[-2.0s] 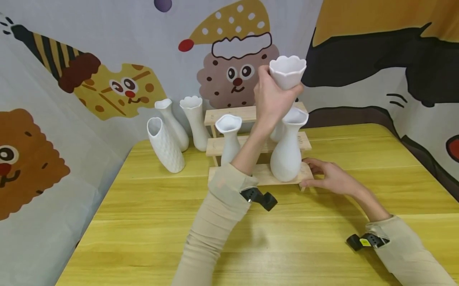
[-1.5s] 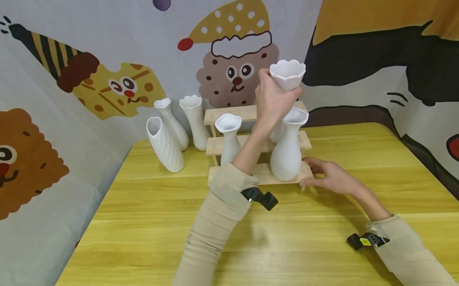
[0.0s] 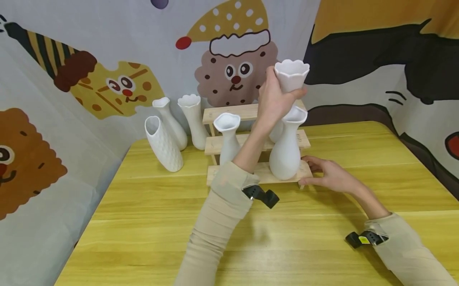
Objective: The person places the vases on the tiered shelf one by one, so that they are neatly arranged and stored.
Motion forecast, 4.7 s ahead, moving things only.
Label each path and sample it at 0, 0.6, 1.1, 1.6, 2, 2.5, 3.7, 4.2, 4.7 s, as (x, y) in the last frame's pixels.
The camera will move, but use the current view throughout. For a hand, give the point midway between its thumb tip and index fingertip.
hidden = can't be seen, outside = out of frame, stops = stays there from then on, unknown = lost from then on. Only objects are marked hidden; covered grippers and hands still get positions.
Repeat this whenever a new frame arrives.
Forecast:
left hand: (294, 78) (293, 79) (293, 76) (286, 70) (282, 66) (279, 68) (224, 79) (200, 93) (186, 110)

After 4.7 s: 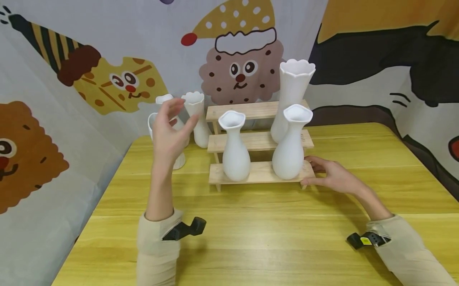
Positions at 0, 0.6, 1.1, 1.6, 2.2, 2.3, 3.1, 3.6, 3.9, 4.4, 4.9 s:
white textured vase with slanted opening: (167, 143) (167, 143) (167, 143) (167, 143) (167, 143) (167, 143) (167, 141) (164, 138) (162, 135) (162, 128) (165, 120)
left hand: (191, 108) (169, 122) (154, 124) (154, 131) (158, 134) (160, 134) (166, 134) (164, 131) (162, 128) (162, 122) (164, 116)

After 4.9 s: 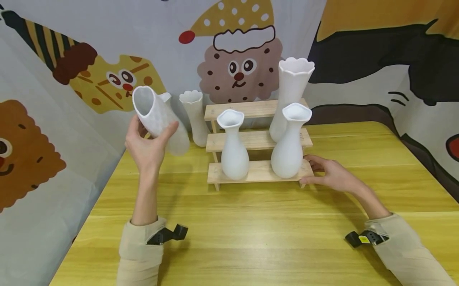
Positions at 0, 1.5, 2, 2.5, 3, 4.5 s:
white textured vase with slanted opening: (162, 122) (188, 84) (203, 78) (216, 77) (224, 80) (234, 97)
left hand: (162, 115) (187, 77) (204, 70) (217, 70) (225, 73) (236, 85)

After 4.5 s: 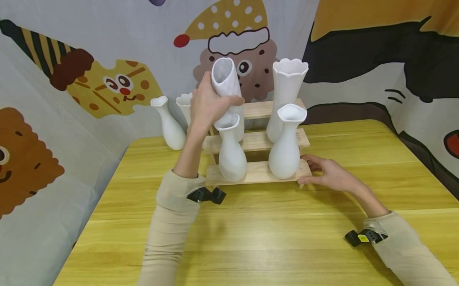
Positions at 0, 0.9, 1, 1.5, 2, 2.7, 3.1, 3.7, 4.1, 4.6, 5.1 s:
left hand: (231, 87) (231, 88) (231, 89) (232, 94) (231, 96) (231, 93) (226, 86) (218, 79) (204, 78) (184, 79) (174, 94)

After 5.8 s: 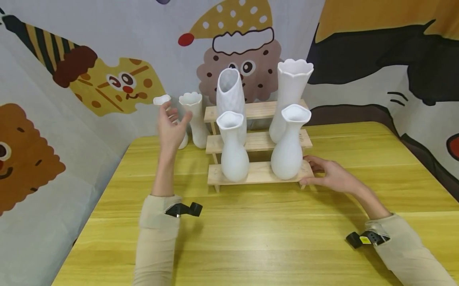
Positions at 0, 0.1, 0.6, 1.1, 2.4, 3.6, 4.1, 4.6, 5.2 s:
white vase with scalloped rim: (196, 120) (196, 120) (196, 120) (197, 120) (192, 119) (189, 92) (191, 75) (191, 48) (201, 21)
left hand: (181, 106) (183, 108) (190, 106) (193, 104) (190, 104) (185, 77) (182, 59) (183, 33) outside

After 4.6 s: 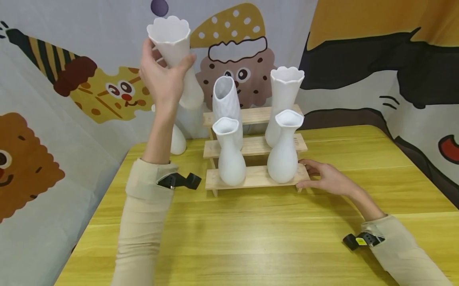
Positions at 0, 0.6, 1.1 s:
white vase with scalloped rim: (181, 64) (191, 37) (206, 28)
left hand: (179, 43) (187, 8) outside

